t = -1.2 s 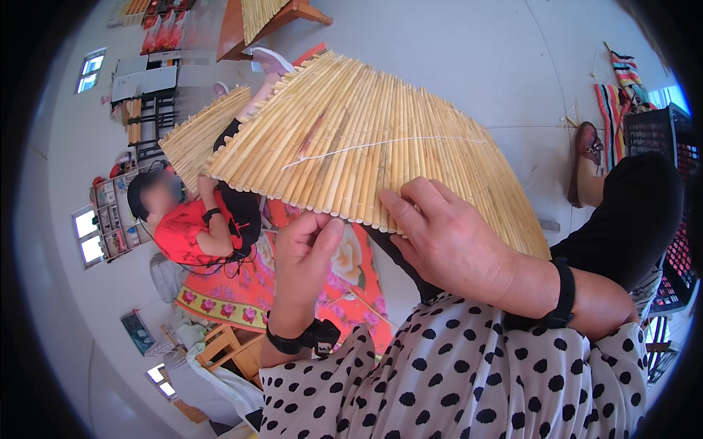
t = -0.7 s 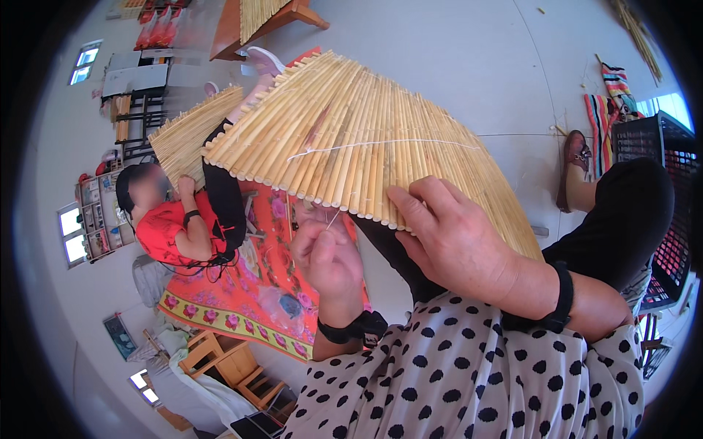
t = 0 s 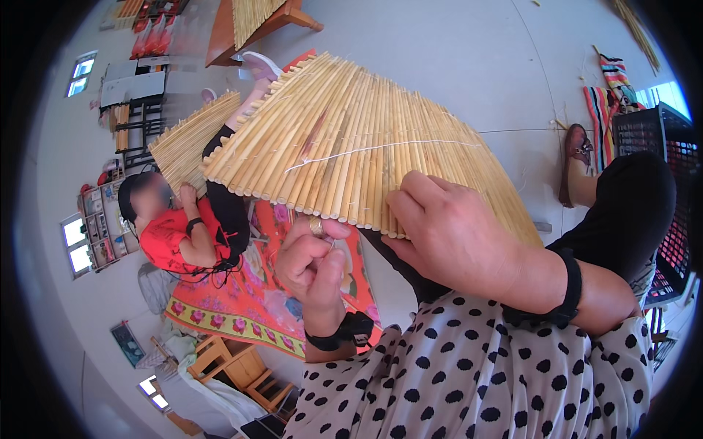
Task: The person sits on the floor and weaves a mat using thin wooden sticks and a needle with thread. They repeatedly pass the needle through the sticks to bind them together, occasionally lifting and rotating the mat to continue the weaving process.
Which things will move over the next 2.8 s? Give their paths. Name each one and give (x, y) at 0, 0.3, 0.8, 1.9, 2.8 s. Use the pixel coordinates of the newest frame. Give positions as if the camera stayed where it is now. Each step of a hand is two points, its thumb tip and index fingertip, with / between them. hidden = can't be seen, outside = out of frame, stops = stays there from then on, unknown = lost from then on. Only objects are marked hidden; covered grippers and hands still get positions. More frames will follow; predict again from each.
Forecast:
woven wooden stick mat: (371, 148) (366, 149) (353, 154) (393, 158) (370, 102)
needle with thread: (332, 246) hidden hidden (296, 202) (285, 271)
left hand: (339, 246)/(331, 259) (331, 241)/(317, 263) (317, 238)/(301, 264) (339, 198)/(326, 203) (319, 251)/(283, 196)
right hand: (402, 240)/(391, 197) (379, 232)/(364, 195) (372, 243)/(354, 204) (450, 260)/(430, 207) (494, 246)/(482, 227)

